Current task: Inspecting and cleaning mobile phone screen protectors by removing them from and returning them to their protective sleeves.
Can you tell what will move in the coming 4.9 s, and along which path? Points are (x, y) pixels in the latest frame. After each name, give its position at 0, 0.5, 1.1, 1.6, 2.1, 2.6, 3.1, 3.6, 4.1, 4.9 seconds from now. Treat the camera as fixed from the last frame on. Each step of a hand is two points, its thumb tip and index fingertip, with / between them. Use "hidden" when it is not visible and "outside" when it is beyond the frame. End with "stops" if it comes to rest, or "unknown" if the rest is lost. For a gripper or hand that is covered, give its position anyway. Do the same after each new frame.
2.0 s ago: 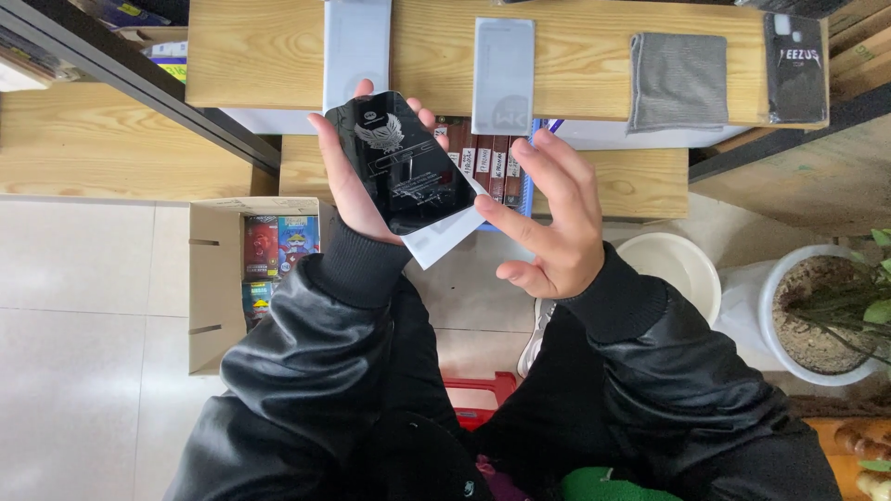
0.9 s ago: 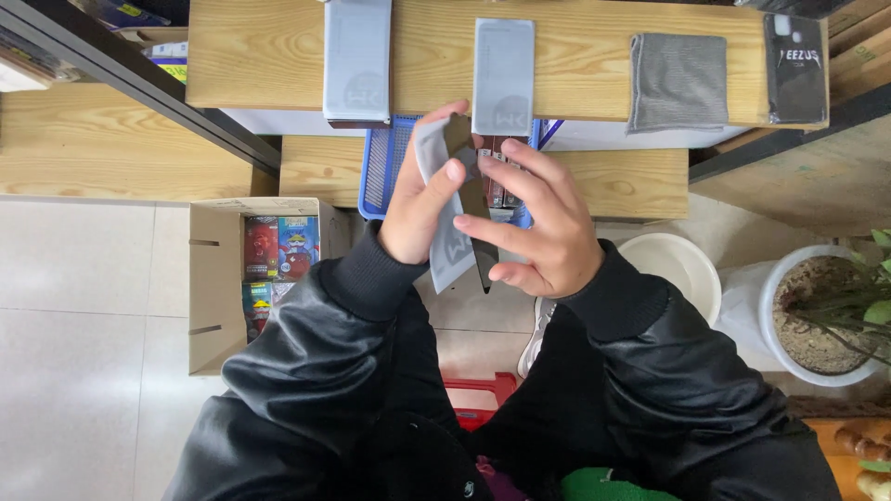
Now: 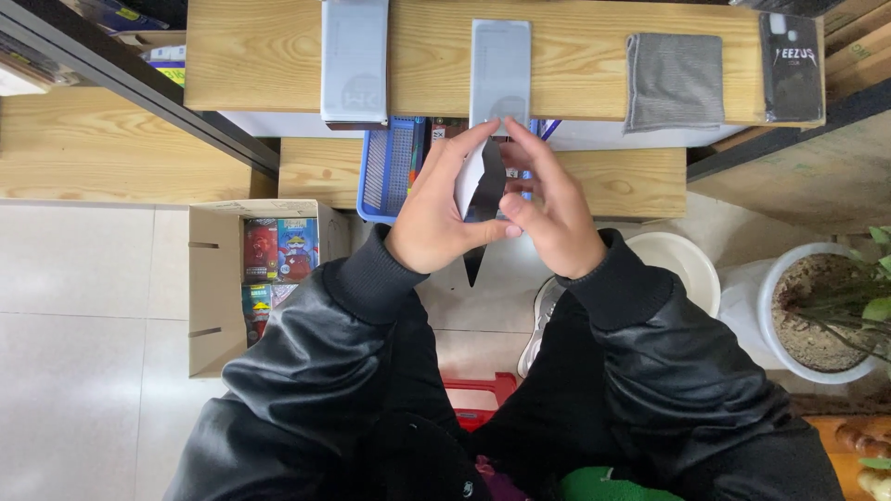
black glass screen protector: (484, 206) (486, 205) (509, 205) (556, 182) (561, 189) (555, 187) (552, 184) (554, 181) (550, 188) (539, 184)
white translucent protective sleeve: (468, 188) (471, 187) (463, 186) (445, 190) (449, 194) stops
left hand: (526, 227)/(493, 117) (530, 239)/(490, 110) (498, 184)/(474, 97) (447, 155)/(461, 105) (455, 155)/(470, 113) (455, 154)/(471, 115) (457, 156)/(471, 118) (455, 157)/(469, 118) (456, 156)/(470, 118) (456, 154)/(477, 124)
right hand: (501, 199)/(511, 122) (494, 208)/(508, 127) (542, 166)/(519, 109) (621, 125)/(516, 122) (627, 142)/(523, 128) (618, 146)/(536, 111) (614, 145)/(542, 104) (622, 133)/(520, 122) (610, 156)/(536, 107) (579, 175)/(537, 109)

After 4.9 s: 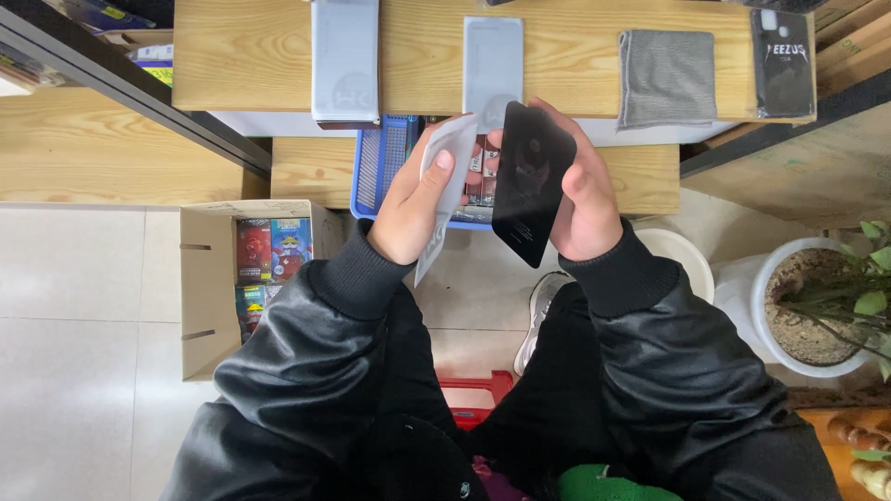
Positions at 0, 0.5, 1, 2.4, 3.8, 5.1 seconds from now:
black glass screen protector: (532, 182) (564, 172) (567, 177) (574, 141) (560, 145) (542, 152)
white translucent protective sleeve: (444, 193) (464, 199) (461, 205) (465, 189) (472, 193) (478, 190)
left hand: (447, 152)/(469, 122) (462, 164)/(465, 179) (464, 163)/(468, 167) (468, 176)/(475, 176) (487, 196)/(484, 181) (487, 191)/(493, 175)
right hand: (571, 173)/(528, 106) (621, 131)/(549, 101) (641, 131)/(584, 86) (664, 107)/(625, 88) (602, 113)/(604, 102) (566, 129)/(595, 104)

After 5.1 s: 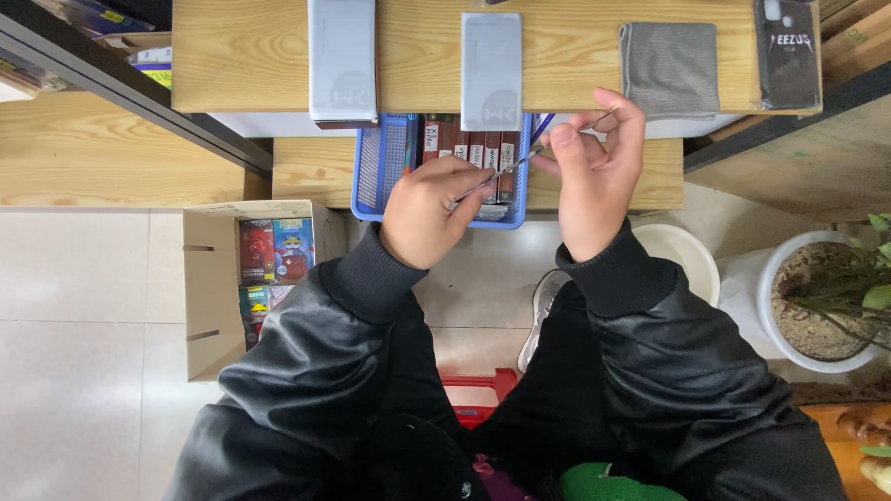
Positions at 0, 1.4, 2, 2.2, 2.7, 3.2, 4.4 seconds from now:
white translucent protective sleeve: (476, 188) (454, 220) (477, 216) (477, 215) (476, 215) (474, 218) (470, 219)
left hand: (485, 189)/(491, 172) (454, 149)/(472, 146) (472, 162)/(473, 136) (473, 167)/(472, 146) (472, 163)/(471, 149) (463, 154)/(467, 146) (489, 187)/(482, 171)
right hand: (563, 125)/(593, 99) (475, 194)/(474, 147) (489, 181)/(501, 136) (489, 181)/(497, 139) (487, 183)/(493, 146) (490, 184)/(491, 151) (495, 181)/(495, 156)

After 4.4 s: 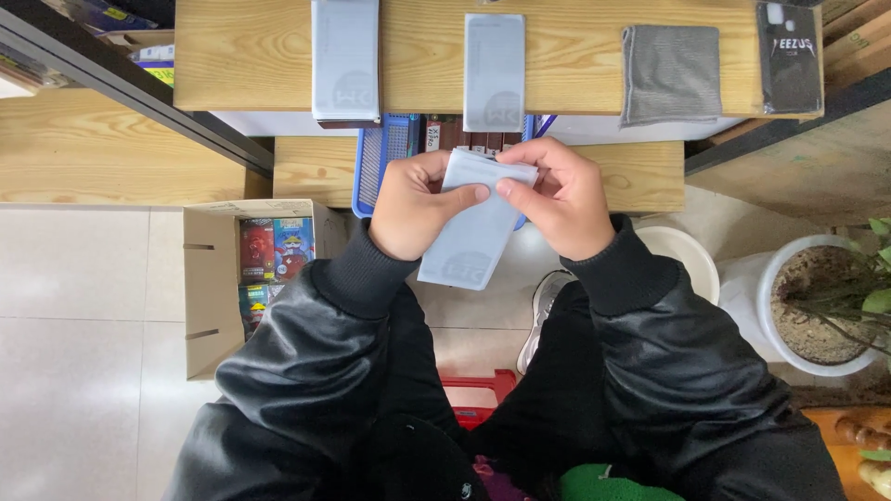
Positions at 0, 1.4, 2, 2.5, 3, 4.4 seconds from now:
white translucent protective sleeve: (473, 220) (445, 165) (489, 213) (507, 154) (487, 181) (483, 241)
left hand: (493, 188)/(485, 172) (420, 121)/(425, 143) (496, 179)/(493, 188) (499, 190)/(491, 186) (496, 187)/(490, 198) (475, 170)/(473, 189)
right hand: (499, 181)/(499, 157) (450, 261)/(448, 267) (537, 150)/(529, 175) (512, 151)/(508, 168) (500, 167)/(494, 183) (510, 169)/(500, 189)

